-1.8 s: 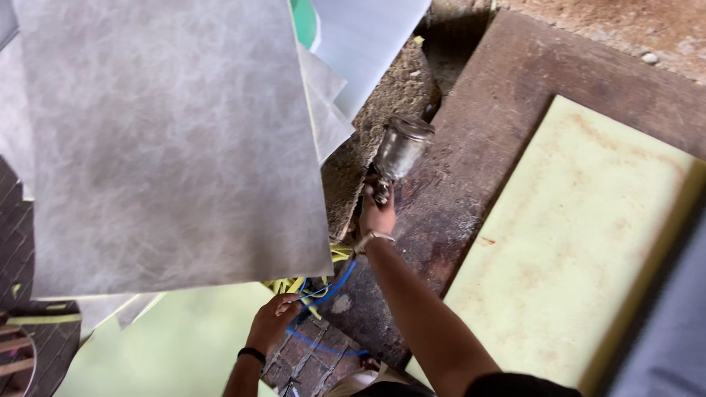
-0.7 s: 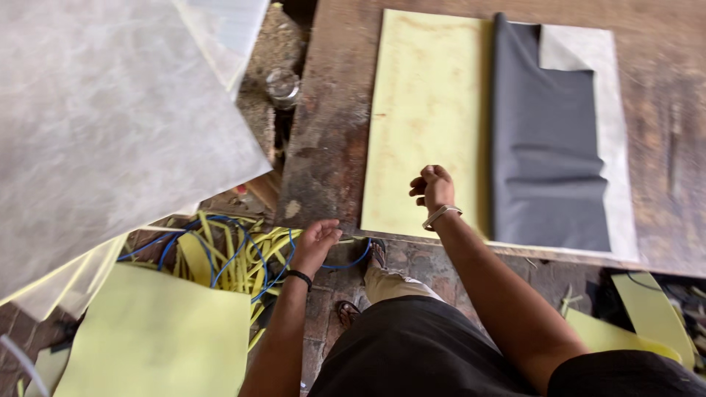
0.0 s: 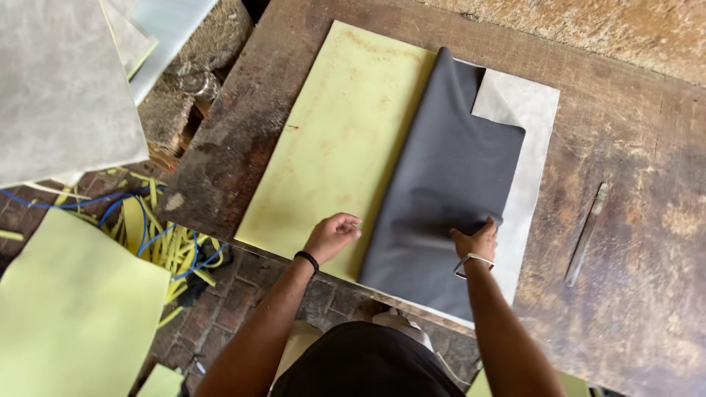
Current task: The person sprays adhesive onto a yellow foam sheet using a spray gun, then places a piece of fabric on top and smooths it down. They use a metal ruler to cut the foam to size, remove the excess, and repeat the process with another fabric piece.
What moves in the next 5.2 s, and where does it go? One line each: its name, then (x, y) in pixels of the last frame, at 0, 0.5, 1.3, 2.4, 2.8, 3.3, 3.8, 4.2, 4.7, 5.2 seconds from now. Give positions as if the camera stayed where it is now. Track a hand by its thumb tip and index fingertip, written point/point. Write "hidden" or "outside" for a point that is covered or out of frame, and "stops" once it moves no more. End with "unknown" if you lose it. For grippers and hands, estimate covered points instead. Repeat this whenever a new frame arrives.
pale grey fabric sheet with dark backing: (463, 185) (456, 180) (462, 165) (443, 176) (418, 163) (405, 174) (392, 171) (408, 162) (396, 172) (410, 147)
left hand: (357, 233)/(356, 224) (402, 237)/(401, 228) (438, 206)/(447, 190) (322, 190)/(322, 179) (265, 183)/(258, 176) (257, 197)/(251, 194) (260, 213)/(249, 201) (299, 182)/(285, 155) (354, 181)/(348, 158) (369, 163)/(362, 140)
right hand: (451, 232)/(492, 219) (478, 220)/(505, 212) (474, 178)/(464, 175) (402, 225)/(409, 194) (368, 213)/(382, 182) (295, 191)/(313, 195) (271, 176)/(284, 149) (339, 202)/(338, 184) (413, 146)/(413, 129) (421, 91)/(425, 83)

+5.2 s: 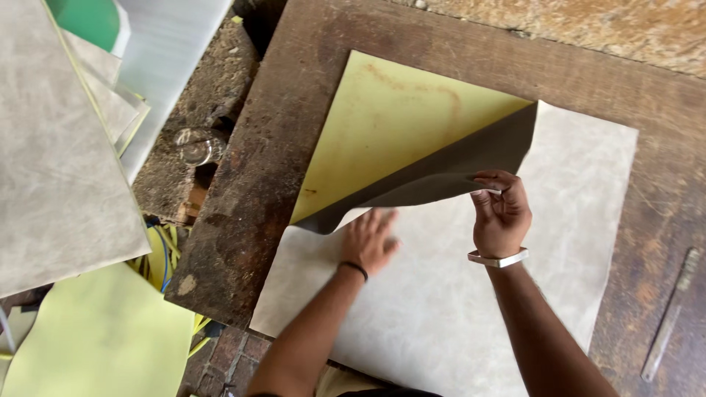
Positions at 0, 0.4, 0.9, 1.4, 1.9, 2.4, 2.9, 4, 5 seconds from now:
pale grey fabric sheet with dark backing: (452, 237) (471, 248) (462, 234) (460, 218) (466, 200) (462, 207) stops
left hand: (399, 242)/(391, 210) (374, 196)/(351, 172) (397, 160)/(382, 155) (407, 119)/(404, 90) (404, 57)/(395, 33) (392, 47)/(379, 20) (390, 57)/(378, 27) (463, 79)/(460, 51) (378, 101)/(369, 72)
right hand: (474, 190)/(480, 182) (405, 214)/(405, 199) (355, 177)/(363, 152) (410, 131)/(435, 107) (425, 69)/(444, 46) (405, 89)/(426, 65) (417, 71)/(442, 46) (488, 77)/(521, 52) (418, 77)/(443, 48)

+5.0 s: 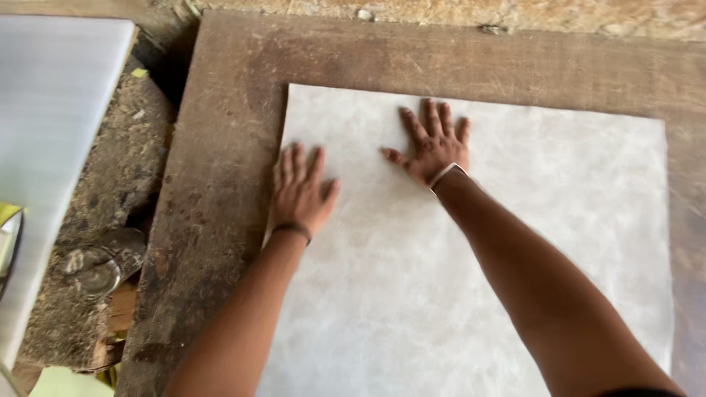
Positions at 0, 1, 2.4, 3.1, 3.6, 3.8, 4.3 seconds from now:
left hand: (334, 181)/(315, 146) (362, 383)/(349, 339) (370, 271)/(356, 226) (339, 152)/(316, 115) (396, 305)/(378, 257) outside/(409, 353) outside
right hand: (379, 149)/(401, 105) outside/(411, 364) (420, 275)/(455, 236) (433, 163)/(462, 126) (423, 310)/(450, 266) outside/(448, 361) outside

